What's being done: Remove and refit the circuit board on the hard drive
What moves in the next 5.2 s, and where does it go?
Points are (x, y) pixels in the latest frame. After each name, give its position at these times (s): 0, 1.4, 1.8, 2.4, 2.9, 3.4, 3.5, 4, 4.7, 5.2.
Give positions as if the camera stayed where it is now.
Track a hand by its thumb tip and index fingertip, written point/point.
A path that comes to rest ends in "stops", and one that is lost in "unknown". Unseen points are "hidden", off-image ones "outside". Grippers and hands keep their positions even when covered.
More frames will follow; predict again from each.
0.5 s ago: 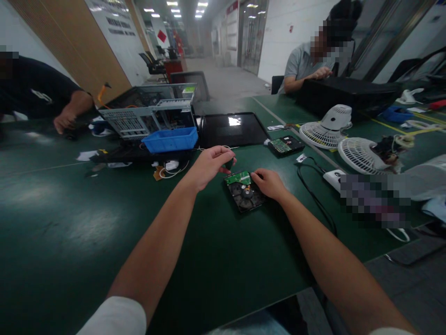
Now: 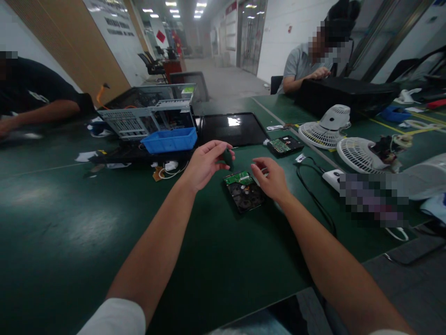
black hard drive: (244, 194) (246, 191) (242, 188) (225, 185) (205, 189) (97, 209) (65, 217) (8, 226) (28, 215) (44, 212)
green circuit board: (238, 178) (238, 175) (236, 172) (226, 171) (206, 172) (94, 192) (64, 199) (16, 203) (40, 198) (78, 198)
green-handled screwdriver: (228, 158) (256, 173) (255, 171) (246, 172) (260, 165) (260, 165) stops
left hand: (229, 144)/(231, 148) (237, 178)/(237, 181) (226, 173)/(232, 173) (212, 174)/(227, 173) (189, 178)/(209, 173) (68, 203)/(101, 192) (33, 212)/(71, 200) outside/(18, 204) (29, 205)/(48, 201) (61, 202)/(63, 196)
right hand: (251, 168)/(251, 163) (251, 175)/(253, 183) (249, 174)/(251, 177) (244, 174)/(245, 177) (256, 165)/(254, 167) (258, 165)/(256, 168) (258, 165)/(256, 167) (261, 162)/(259, 165) stops

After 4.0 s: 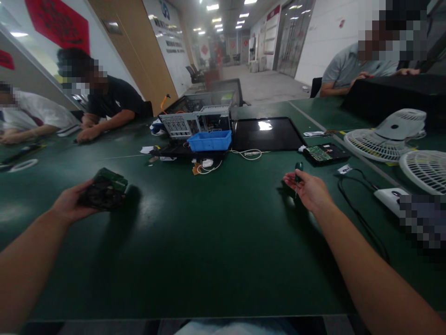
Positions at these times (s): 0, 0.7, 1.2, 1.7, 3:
black hard drive: (105, 194) (114, 188) (123, 188) (122, 178) (265, 207)
green circuit board: (111, 179) (123, 177) (144, 181) (154, 179) (154, 179)
green-handled screwdriver: (298, 172) (300, 171) (299, 172) (295, 171) (290, 183)
left hand: (99, 182)/(111, 180) (117, 181)/(126, 180) (134, 182)/(134, 178) (115, 168)/(130, 168) (273, 181)/(262, 197)
right hand: (296, 170)/(294, 172) (297, 169)/(294, 171) (295, 169)/(294, 172) (288, 174)/(290, 171) (278, 187)/(276, 186)

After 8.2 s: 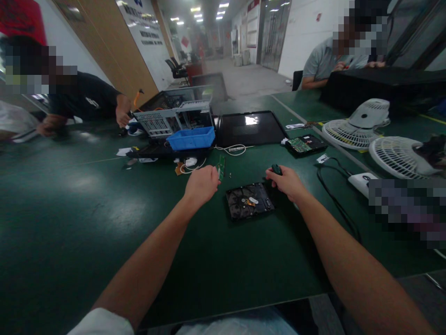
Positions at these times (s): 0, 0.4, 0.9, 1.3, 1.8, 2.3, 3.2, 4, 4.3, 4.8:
black hard drive: (249, 202) (249, 202) (253, 200) (252, 198) (260, 185) (254, 179) (259, 175) stops
green circuit board: (221, 167) (254, 178) (271, 165) (269, 167) (274, 170) (267, 176) (265, 178) stops
green-handled screwdriver: (277, 170) (274, 171) (289, 169) (288, 169) (294, 166) (289, 168) stops
left hand: (217, 169)/(218, 181) (244, 182)/(246, 187) (253, 220)/(236, 182) (252, 215)/(243, 182) (255, 193)/(254, 173) (261, 197)/(253, 177) (260, 196)/(250, 176) (259, 196)/(251, 176) (258, 194)/(255, 177) (258, 193)/(260, 181)
right hand: (265, 172)/(267, 173) (260, 175)/(260, 172) (277, 165)/(282, 165) (275, 165)/(281, 165) (281, 167)/(283, 157) (277, 170)/(276, 162) (274, 172)/(278, 166) stops

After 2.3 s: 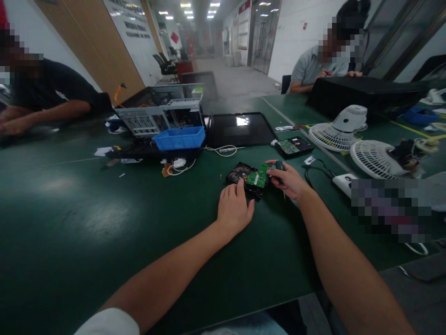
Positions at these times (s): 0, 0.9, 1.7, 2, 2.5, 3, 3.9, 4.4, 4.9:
left hand: (252, 198)/(244, 178) (251, 197)/(242, 176) (250, 197)/(243, 177) (249, 194)/(246, 178) (249, 194)/(251, 182) (249, 195)/(251, 182) (251, 197)/(253, 184) (251, 198)/(250, 179) (252, 198)/(249, 180)
right hand: (268, 171)/(266, 162) (265, 173)/(269, 167) (264, 173)/(270, 169) (264, 172)/(269, 169) (264, 172)/(269, 170) (266, 171)/(270, 172) (266, 173)/(267, 172) stops

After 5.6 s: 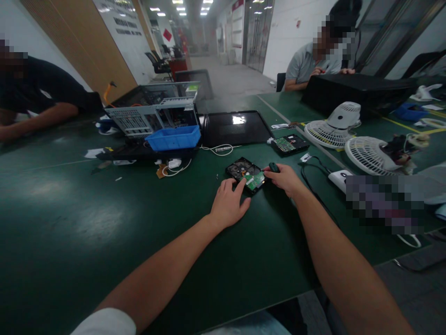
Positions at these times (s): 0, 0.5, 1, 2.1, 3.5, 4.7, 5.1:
green-handled screwdriver: (274, 167) (273, 169) hidden hidden (295, 156) (289, 158) (289, 158)
left hand: (249, 198)/(246, 178) (249, 198)/(246, 178) (249, 198)/(247, 177) (249, 198)/(249, 180) (215, 177)/(220, 174) (213, 175)/(215, 177) (212, 174)/(213, 175)

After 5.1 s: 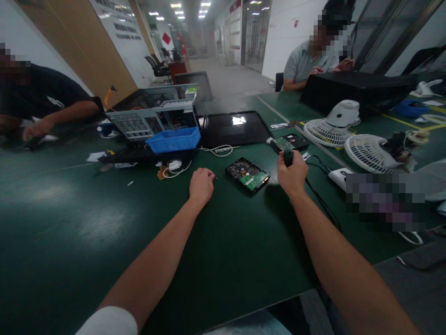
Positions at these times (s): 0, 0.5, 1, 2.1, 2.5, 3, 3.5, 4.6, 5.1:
green-handled screwdriver: (289, 157) (288, 158) (288, 158) (287, 158) (283, 159) (267, 171) stops
left hand: (213, 175)/(213, 176) (212, 177)/(213, 177) (212, 176)/(212, 178) (211, 174)/(213, 174) (210, 173)/(211, 170) (234, 178)/(238, 178) (240, 177)/(243, 177) stops
right hand: (282, 156)/(282, 154) (282, 156)/(282, 154) (281, 156)/(282, 154) (281, 156)/(281, 154) (277, 159)/(276, 157) (255, 172)/(265, 174) (253, 177)/(265, 176) stops

